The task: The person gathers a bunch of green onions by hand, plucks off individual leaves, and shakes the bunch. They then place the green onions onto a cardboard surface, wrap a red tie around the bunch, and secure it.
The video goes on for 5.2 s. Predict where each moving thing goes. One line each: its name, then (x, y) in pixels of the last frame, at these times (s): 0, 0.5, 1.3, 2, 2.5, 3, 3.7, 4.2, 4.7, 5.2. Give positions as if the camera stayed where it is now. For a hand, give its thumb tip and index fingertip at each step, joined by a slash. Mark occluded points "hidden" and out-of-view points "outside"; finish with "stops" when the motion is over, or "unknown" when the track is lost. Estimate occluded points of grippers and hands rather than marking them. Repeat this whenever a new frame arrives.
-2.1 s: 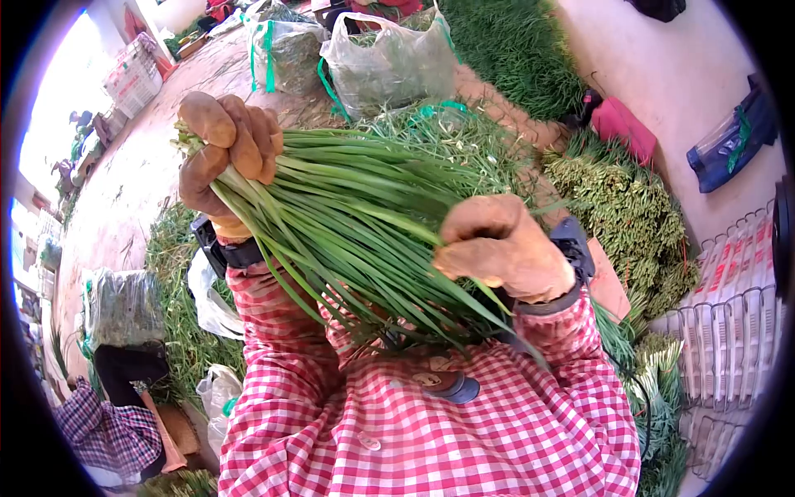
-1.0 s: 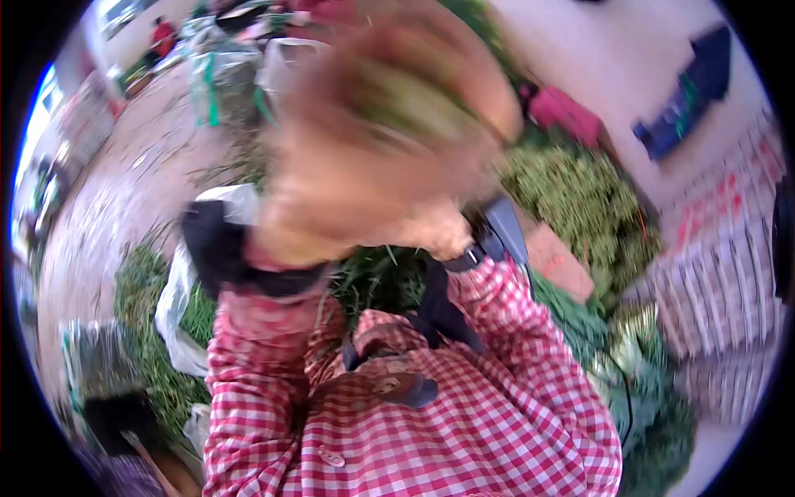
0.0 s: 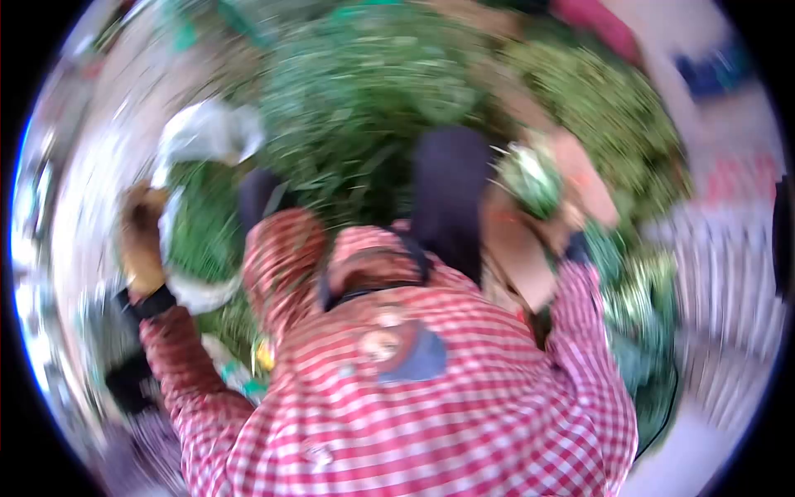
bunch of trimmed green onions: (534, 180) (544, 175) (568, 169) (570, 175) (573, 166) (551, 187) stops
single green onion stalk: hidden hidden hidden hidden hidden hidden (261, 325) (259, 193) (521, 61) (436, 47)
left hand: (137, 198)/(146, 185) (194, 275)/(199, 271) (529, 185)/(531, 184) (543, 161)/(535, 156) (321, 40)/(294, 29) (222, 295)/(225, 292) (260, 360)/(266, 366) (234, 227)/(240, 249) (227, 90)/(241, 86) (444, 45)/(449, 47)
right hand: (524, 212)/(565, 175) (538, 199)/(558, 169) (562, 188)/(575, 173) (561, 194)/(577, 176) (568, 187)/(587, 170) (550, 195)/(573, 160) (493, 109)/(500, 81) (267, 135)/(246, 106) (547, 57)/(534, 82) (482, 52)/(475, 39)

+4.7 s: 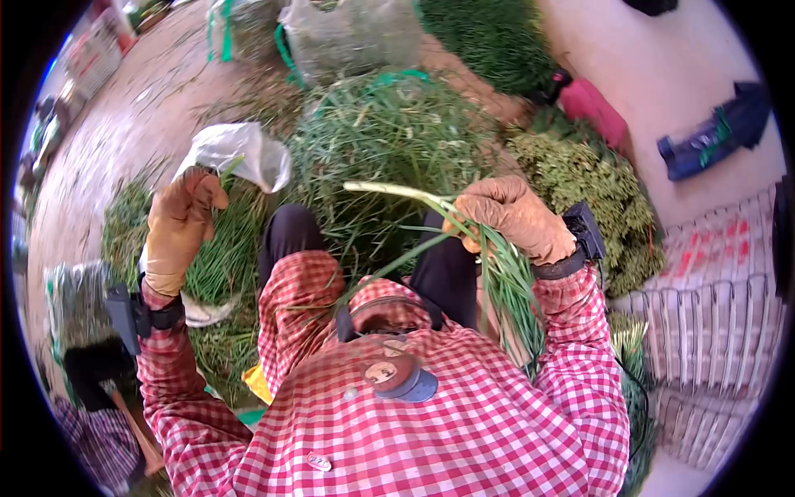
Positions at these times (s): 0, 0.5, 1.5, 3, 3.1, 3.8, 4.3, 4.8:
single green onion stalk: (441, 205) (368, 187) (424, 231) (660, 330) (634, 319) (555, 300) (569, 295) (558, 274)
left hand: (209, 194)/(220, 192) (375, 185)/(383, 183) (385, 221)/(386, 218) (377, 128)/(380, 100) (460, 198)/(460, 196) (551, 298)/(539, 305) (520, 346)/(513, 343) (517, 191)/(508, 188)
right hand: (464, 204)/(454, 223) (406, 195)/(403, 181) (437, 255)/(435, 251) (653, 333)/(652, 337) (627, 324)/(627, 327) (552, 306)/(549, 311) (564, 302)/(568, 303) (553, 283)/(555, 282)

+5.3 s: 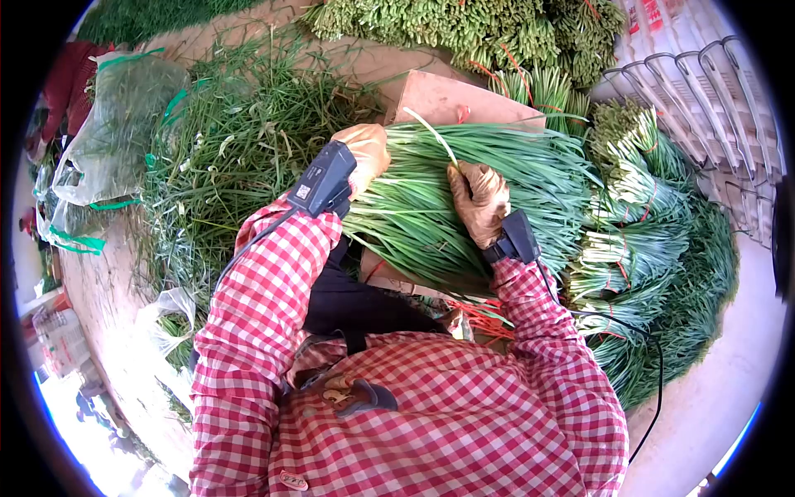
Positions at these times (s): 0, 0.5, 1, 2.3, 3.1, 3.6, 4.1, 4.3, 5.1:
bunch of trimmed green onions: (453, 199) (453, 199) (453, 199) (453, 199) (453, 199) (453, 199) (468, 179) (472, 170) (469, 170)
single green onion stalk: (452, 158) (452, 147) (435, 148) (502, 161) (488, 192) (486, 187) hidden hidden hidden
red tie: (375, 268) (375, 268) (375, 268) (375, 268) (375, 268) (375, 268) (409, 248) (424, 239) (417, 261)
left hand: (385, 157)/(372, 154) (389, 149)/(377, 162) (268, 145)/(267, 133) (163, 209)/(151, 197) (446, 266)/(439, 276) (138, 223)/(122, 221) (403, 240)/(391, 237) (416, 249)/(412, 247) (366, 139)/(361, 133)
right hand: (453, 173)/(456, 165) (454, 164)/(457, 161) (438, 166)/(438, 145) (500, 175)/(489, 172) (486, 204)/(480, 207) (485, 201)/(488, 194) (423, 259)/(443, 181) (440, 216)/(446, 155) (449, 225)/(449, 159)

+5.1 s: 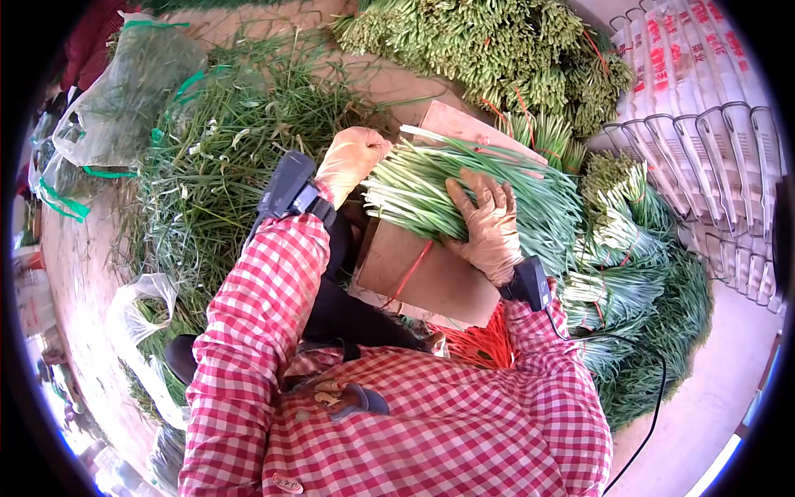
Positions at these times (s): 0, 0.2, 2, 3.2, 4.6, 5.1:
bunch of trimmed green onions: (472, 193) (474, 194) (436, 201) hidden hidden hidden
white plastic bag: (129, 313) (129, 313) (129, 313) (129, 313) (118, 371) (131, 365)
bunch of untrimmed green onions: hidden hidden hidden hidden (185, 345) (171, 374)
left hand: (389, 150)/(384, 145) (359, 136)/(353, 135) (413, 176)/(423, 164) (180, 405)/(186, 398) (196, 354)/(186, 347) (183, 391)/(176, 376)
right hand: (449, 237)/(459, 176) (443, 239)/(463, 172) (454, 206)/(454, 188) (165, 355)/(168, 346) (103, 334)/(86, 312) (159, 385)/(152, 360)

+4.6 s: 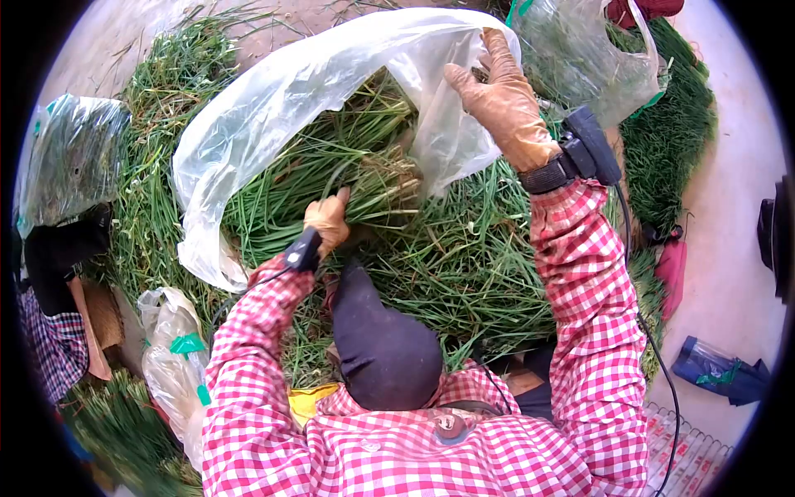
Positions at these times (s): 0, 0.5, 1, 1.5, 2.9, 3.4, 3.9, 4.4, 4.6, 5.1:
white plastic bag: (329, 81) (320, 101) stops
bunch of untrimmed green onions: (348, 193) (315, 196) (361, 226) (398, 243) (503, 454) (514, 451) (524, 449) (500, 426) (492, 415) (492, 424)
left hand: (344, 217)/(342, 192) (301, 237)/(309, 202) (359, 267)/(350, 225) (374, 241)/(382, 192) (464, 471)/(476, 446) unknown
right hand: (445, 72)/(481, 27) (387, 261)/(402, 208) (379, 199)/(376, 181) (412, 243)/(415, 212) (525, 476)/(524, 433) (591, 401)/(583, 389) (542, 449)/(565, 408) (567, 386)/(568, 376) (595, 344)/(614, 320) (551, 391)/(554, 370)

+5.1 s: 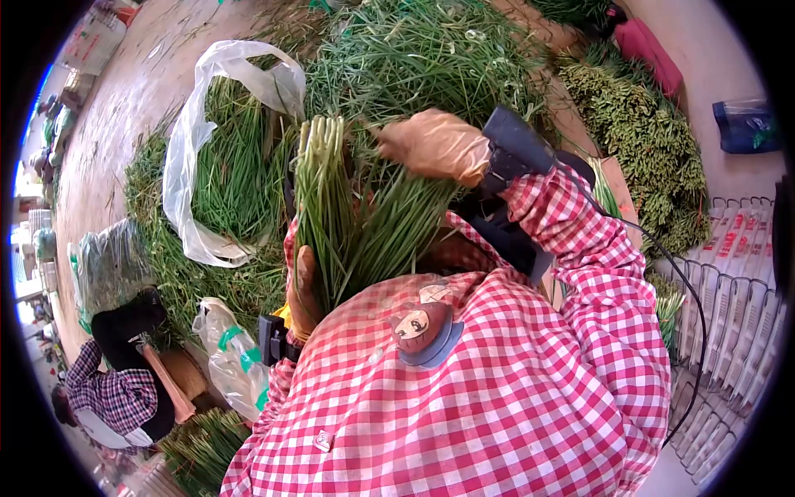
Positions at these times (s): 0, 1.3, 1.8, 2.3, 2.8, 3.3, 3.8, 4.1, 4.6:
bunch of untrimmed green onions: (360, 226) (380, 217) (387, 206) (381, 214) (394, 212) (382, 226) (398, 215) (390, 214) (366, 213)
left hand: (302, 253)/(313, 231) (325, 260)/(326, 234) (357, 255)/(342, 218) (354, 256)/(349, 210) (380, 257)/(358, 208) (356, 256)/(346, 194) (372, 262)/(349, 201) (351, 250)/(351, 220) (312, 252)/(325, 237)
right hand: (388, 155)/(384, 137) (431, 162)/(412, 143) (474, 68)/(480, 61) (394, 186)/(398, 184) (426, 167)/(397, 89) (366, 158)/(379, 155) (422, 77)/(418, 87) outside/(556, 5) (403, 183)/(412, 168)

